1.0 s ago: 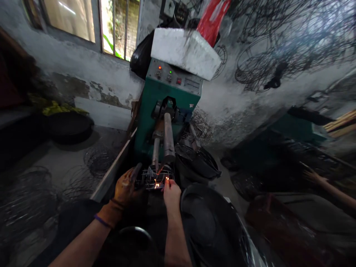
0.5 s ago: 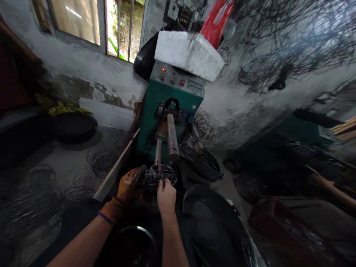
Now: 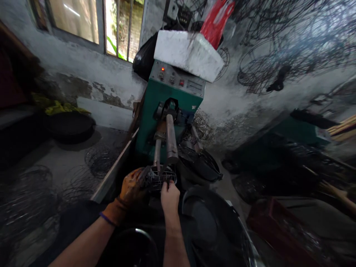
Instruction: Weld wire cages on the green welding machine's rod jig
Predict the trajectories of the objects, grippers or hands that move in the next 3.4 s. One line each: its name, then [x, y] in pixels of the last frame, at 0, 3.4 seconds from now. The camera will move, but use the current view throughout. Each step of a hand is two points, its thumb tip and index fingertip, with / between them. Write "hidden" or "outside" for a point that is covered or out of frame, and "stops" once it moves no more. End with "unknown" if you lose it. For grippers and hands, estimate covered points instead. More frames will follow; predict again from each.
left hand: [151, 186]/[150, 169] [143, 186]/[143, 168]

